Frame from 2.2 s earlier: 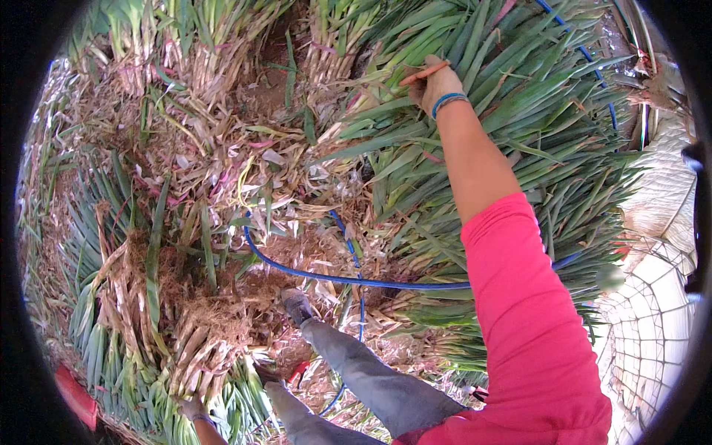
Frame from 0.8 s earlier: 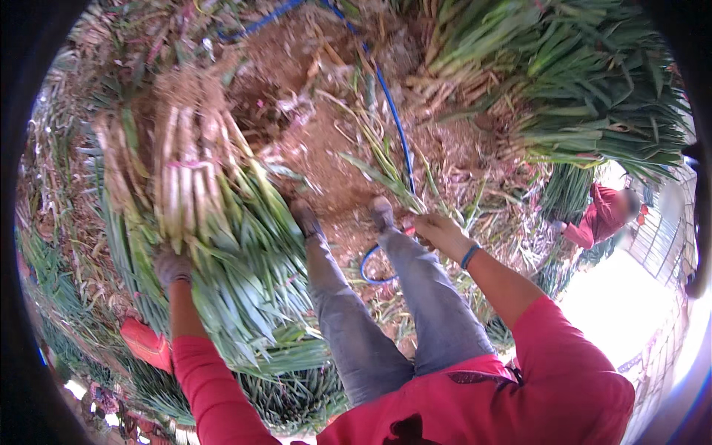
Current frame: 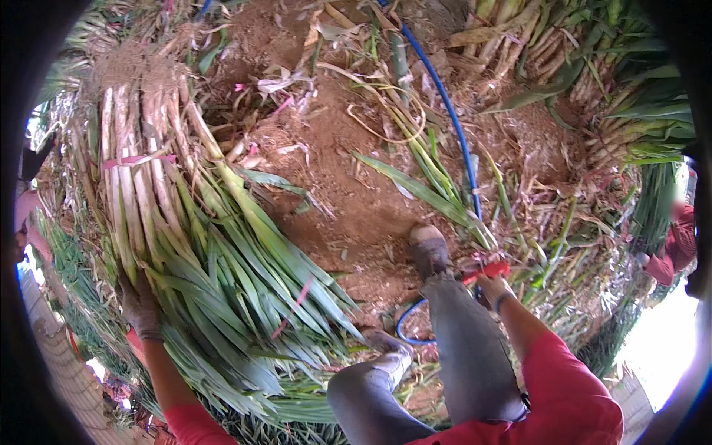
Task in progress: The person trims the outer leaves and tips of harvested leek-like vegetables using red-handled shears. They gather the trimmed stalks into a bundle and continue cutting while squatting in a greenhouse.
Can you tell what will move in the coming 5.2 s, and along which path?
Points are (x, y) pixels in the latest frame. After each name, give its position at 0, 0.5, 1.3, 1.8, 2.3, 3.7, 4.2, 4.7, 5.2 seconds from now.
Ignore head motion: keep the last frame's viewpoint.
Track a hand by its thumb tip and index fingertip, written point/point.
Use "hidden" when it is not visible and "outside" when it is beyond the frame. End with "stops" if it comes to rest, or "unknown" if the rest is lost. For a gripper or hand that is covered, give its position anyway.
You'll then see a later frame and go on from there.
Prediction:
red-handled trimming tool: (489, 270) (491, 264) (463, 192) (331, 190) (329, 192) (353, 219) (394, 188) (379, 193) (382, 183)
bundle of leeks: (161, 228) (158, 198) (189, 206) (218, 229) (233, 241) (220, 227) stops
blue air hose: (454, 117) (454, 96) (488, 86) (463, 75) (465, 76) (466, 74) (465, 62) (443, 57) (432, 17)
thin leek: hidden hidden hidden hidden hidden hidden hidden (127, 293) outside
left hand: (137, 271)/(118, 259) (134, 259)/(114, 252) (195, 311)/(167, 300) (276, 325)/(238, 313) (242, 306)/(214, 290) (317, 233)/(333, 222) (292, 208)/(277, 194) (140, 294)/(138, 284) outside
right hand: (479, 276)/(479, 290) (457, 285)/(461, 275) (481, 225)/(486, 213) (365, 219)/(363, 210) (352, 222)/(358, 214) (375, 262)/(361, 224) (406, 236)/(406, 194) (394, 242)/(390, 196) (392, 245)/(388, 212)

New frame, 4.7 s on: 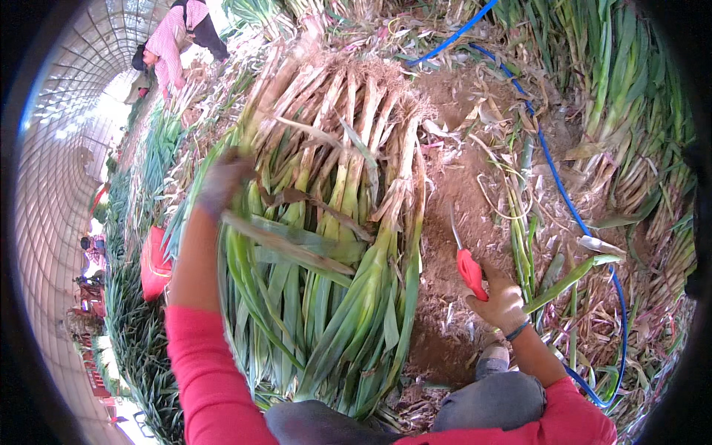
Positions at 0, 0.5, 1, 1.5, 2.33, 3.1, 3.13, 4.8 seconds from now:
red-handled trimming tool: (471, 273) (464, 272) (471, 278) (478, 288) (475, 288) (479, 290) (480, 290) (480, 278)
blue air hose: (565, 195) (544, 168) (530, 186) (578, 213) (571, 197) (578, 201) (579, 202) (565, 188)
thin leek: (239, 150) (128, 413) (156, 368) hidden hidden hidden hidden hidden
left hand: (249, 159)/(251, 158) (83, 369)/(80, 362) (137, 353)/(129, 351) (324, 181)/(311, 157) (272, 141)/(272, 115) (324, 143)/(301, 124) (319, 141)/(300, 125) unknown
right hand: (470, 301)/(489, 259) (466, 305)/(478, 276) (479, 310)/(489, 269) (480, 312)/(496, 274) (480, 308)/(499, 274) (482, 310)/(499, 279) (482, 310)/(499, 278) (485, 299)/(497, 269)

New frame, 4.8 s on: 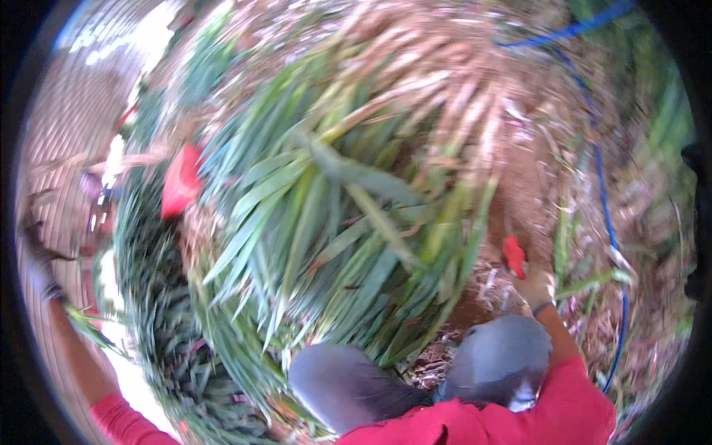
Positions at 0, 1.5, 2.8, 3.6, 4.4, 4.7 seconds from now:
red-handled trimming tool: (514, 256) (514, 265) (478, 268) (506, 181) (523, 154) (486, 278)
blue air hose: (604, 200) (614, 229) stops
single leek: hidden (522, 195) (517, 203) (501, 199) (505, 201) (498, 255)
right hand: (515, 277)/(530, 252) (511, 291)/(533, 260) (482, 298)/(493, 262) (508, 212)/(518, 184) (516, 182)/(530, 162) (490, 309)/(500, 268)

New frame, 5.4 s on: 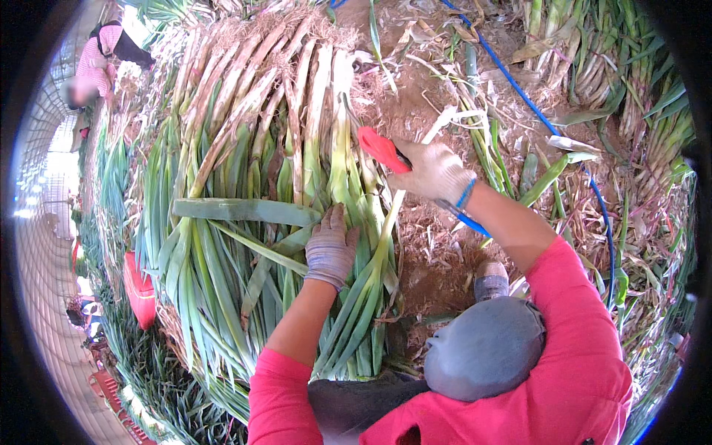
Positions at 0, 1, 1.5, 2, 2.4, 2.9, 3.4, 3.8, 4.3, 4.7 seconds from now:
red-handled trimming tool: (382, 149) (426, 210) (426, 236) (385, 151) (399, 184) (424, 234) (379, 118) (438, 270) (388, 162) (423, 199)
single leek: (339, 178) (420, 227) stops
small bunch of leeks: hidden (369, 199) (364, 192) (362, 194) (345, 209) (369, 200) (383, 210) (374, 214) (377, 217) (383, 220)
left hand: (354, 230)/(336, 204) (397, 243)/(387, 225) (359, 205)/(337, 188) (361, 205)/(355, 199) (348, 227)/(342, 215) (371, 220)/(359, 220) (409, 244)/(375, 225) (394, 248)/(360, 227) (397, 249)/(371, 229) (403, 262)/(373, 235)
right hand: (396, 180)/(401, 147) (445, 239)/(443, 196) (447, 261)/(441, 222) (402, 178)/(399, 137) (418, 211)/(414, 168) (443, 262)/(438, 219) (392, 151)/(394, 111) (458, 292)/(446, 248) (407, 189)/(405, 149) (441, 224)/(435, 187)

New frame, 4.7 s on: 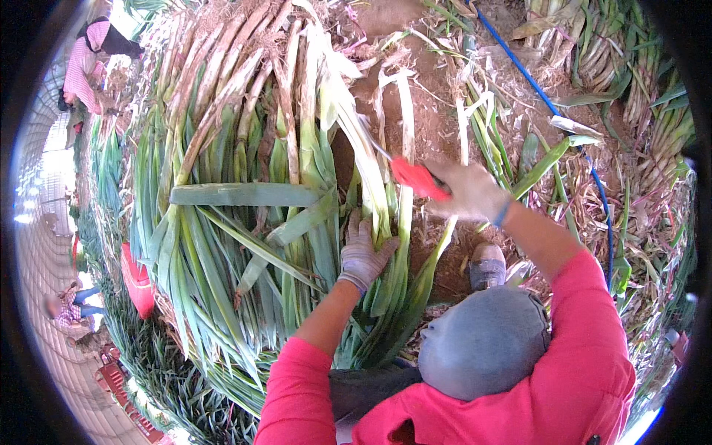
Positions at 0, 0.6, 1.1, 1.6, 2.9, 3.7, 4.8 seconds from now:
red-handled trimming tool: (416, 178) (392, 126) (407, 140) (385, 129) (373, 204) (376, 213) (386, 204)
pair of leeks: hidden hidden (302, 161) (302, 161) (307, 189) (319, 202) (319, 194)
left hand: (396, 243)/(366, 215) (400, 245)/(374, 215) (392, 245)/(373, 216) (381, 230)/(358, 209) (331, 243)/(312, 228) (375, 261)/(371, 244) (356, 241)/(352, 222)
right hand: (434, 205)/(429, 165) (407, 151)/(400, 109) (425, 163)/(420, 120) (402, 156)/(397, 115) (396, 237)/(387, 187) (398, 245)/(394, 203) (409, 237)/(408, 193)

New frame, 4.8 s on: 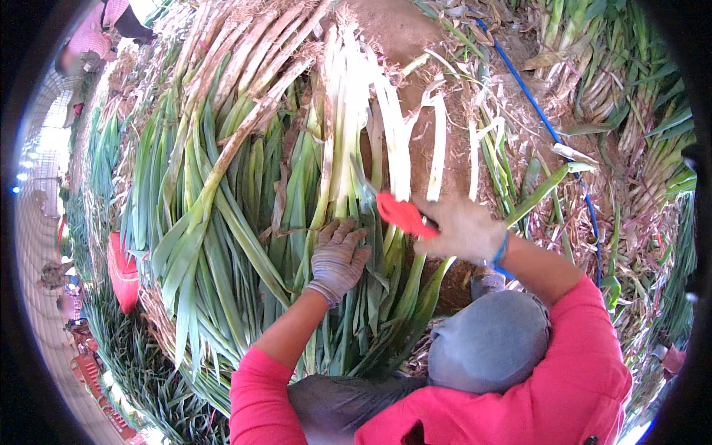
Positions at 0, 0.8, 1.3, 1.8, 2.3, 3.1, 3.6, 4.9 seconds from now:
red-handled trimming tool: (403, 215) (382, 114) (387, 245) (362, 137) (402, 268) (367, 118) (378, 184) (397, 200)
pair of leeks: (333, 200) (333, 201) (329, 220) (333, 208) (335, 202) (336, 205) (352, 195) (352, 195)
left hand: (365, 251)/(361, 231) (341, 255)/(330, 231) (314, 255)/(301, 241) (310, 249)/(305, 245) (309, 240)/(310, 243) (319, 248)/(312, 246) (378, 257)/(367, 238) (306, 206)/(295, 194)
right hand: (424, 247)/(422, 206) (394, 141)/(398, 112) (413, 273)/(401, 223) (382, 168)/(381, 128) (428, 292)/(415, 247) (382, 150)/(383, 114) (409, 215)/(397, 169) (423, 239)/(418, 188)

